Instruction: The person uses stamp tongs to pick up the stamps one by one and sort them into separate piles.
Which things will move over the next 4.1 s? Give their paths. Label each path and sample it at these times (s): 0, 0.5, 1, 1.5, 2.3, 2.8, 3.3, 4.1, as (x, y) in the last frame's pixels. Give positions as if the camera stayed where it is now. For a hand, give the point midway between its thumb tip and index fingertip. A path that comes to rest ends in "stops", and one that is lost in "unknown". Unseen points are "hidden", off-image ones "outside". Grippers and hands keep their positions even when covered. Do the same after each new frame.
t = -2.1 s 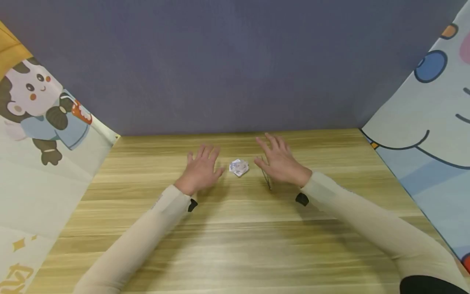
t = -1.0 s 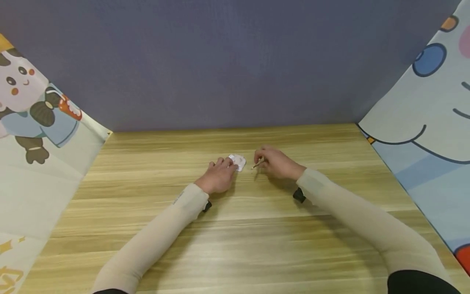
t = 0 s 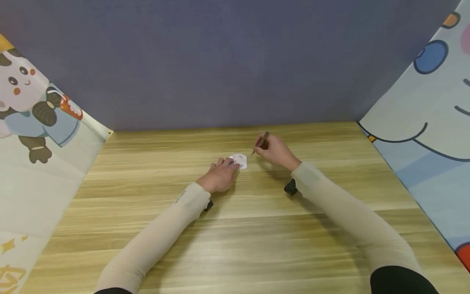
metal stamp tongs: (260, 143) (249, 144) (249, 144) (250, 145) (288, 134) (293, 138) (291, 139) (270, 136)
small white postage stamp: hidden hidden hidden (240, 159) (273, 149) (279, 154) stops
left hand: (239, 171) (239, 171) (240, 171) (240, 171) (249, 165) (275, 167) (276, 168) (247, 164)
right hand: (257, 149) (247, 148) (246, 149) (248, 148) (286, 135) (291, 142) (289, 141) (268, 139)

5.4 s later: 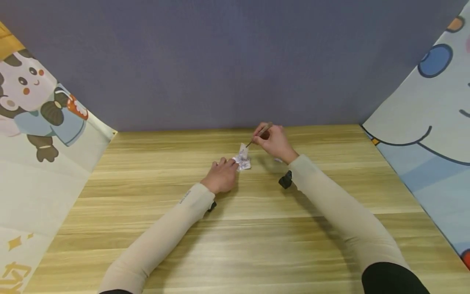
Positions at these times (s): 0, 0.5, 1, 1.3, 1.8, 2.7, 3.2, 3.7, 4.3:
metal stamp tongs: (259, 135) (290, 133) (291, 139) (290, 139) (295, 136) (265, 141) (255, 143) (259, 139) (269, 133)
small white postage stamp: (243, 152) (275, 151) (280, 156) stops
small white postage stamp: hidden hidden hidden hidden hidden hidden (247, 160) (247, 157) (256, 150)
left hand: (238, 171) (261, 165) (274, 169) (275, 168) (275, 169) (240, 168) (244, 172) (242, 173) (245, 169)
right hand: (255, 138) (286, 138) (289, 143) (288, 144) (293, 140) (263, 144) (253, 146) (254, 143) (266, 136)

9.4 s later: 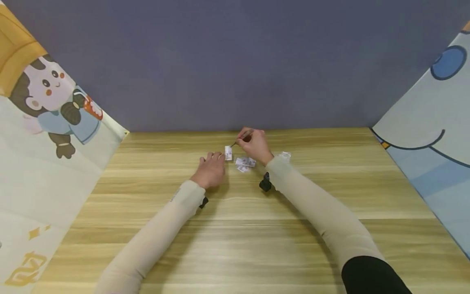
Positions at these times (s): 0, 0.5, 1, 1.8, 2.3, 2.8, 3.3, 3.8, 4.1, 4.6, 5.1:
metal stamp tongs: (240, 140) (226, 142) (222, 143) (249, 138) (265, 147) (266, 144) (262, 137) (243, 139) (227, 140) (220, 143) (234, 139)
small white postage stamp: (228, 153) (216, 154) (212, 156) (210, 159) (210, 159) (210, 159) (210, 159) (210, 159) (210, 159) hidden hidden
small white postage stamp: hidden hidden hidden hidden (252, 162) (253, 160) (248, 152) (230, 153) (215, 156) (210, 158) (210, 160)
left hand: (224, 164) (219, 166) (215, 167) (223, 167) (247, 172) (248, 174) (240, 168) (215, 164) (208, 165) (211, 169) (212, 167)
right hand: (239, 140) (223, 143) (219, 144) (247, 141) (264, 150) (263, 148) (260, 140) (241, 140) (224, 141) (218, 144) (230, 141)

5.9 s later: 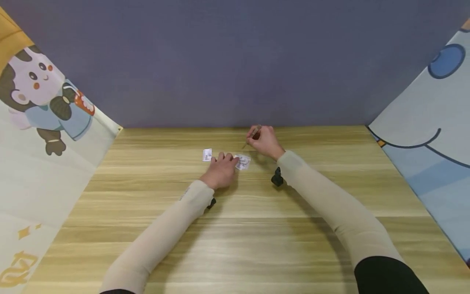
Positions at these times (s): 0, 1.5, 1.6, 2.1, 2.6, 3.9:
metal stamp tongs: (251, 138) (254, 140) (255, 141) (257, 135) (257, 132) (226, 133)
small white postage stamp: (245, 161) (245, 157) (246, 157) (248, 152) (247, 147) (209, 153)
left hand: (237, 165) (243, 170) (244, 169) (244, 170) (239, 168) (212, 165)
right hand: (249, 139) (251, 142) (252, 142) (256, 137) (255, 133) (223, 133)

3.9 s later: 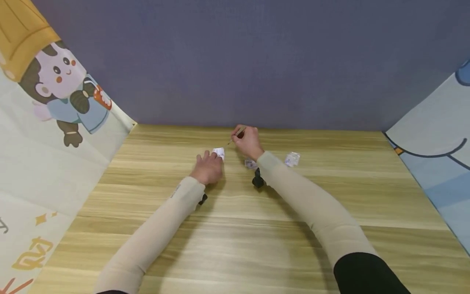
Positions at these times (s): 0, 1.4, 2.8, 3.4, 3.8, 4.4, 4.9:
metal stamp tongs: (236, 136) (267, 149) (247, 133) (231, 139) (248, 136) (270, 141) (271, 142)
small white postage stamp: hidden (256, 163) (233, 151) (220, 155) stops
left hand: (220, 167) (252, 174) (219, 161) (219, 167) (224, 164) (250, 170) (252, 172)
right hand: (234, 136) (265, 152) (243, 135) (229, 140) (246, 137) (268, 143) (268, 144)

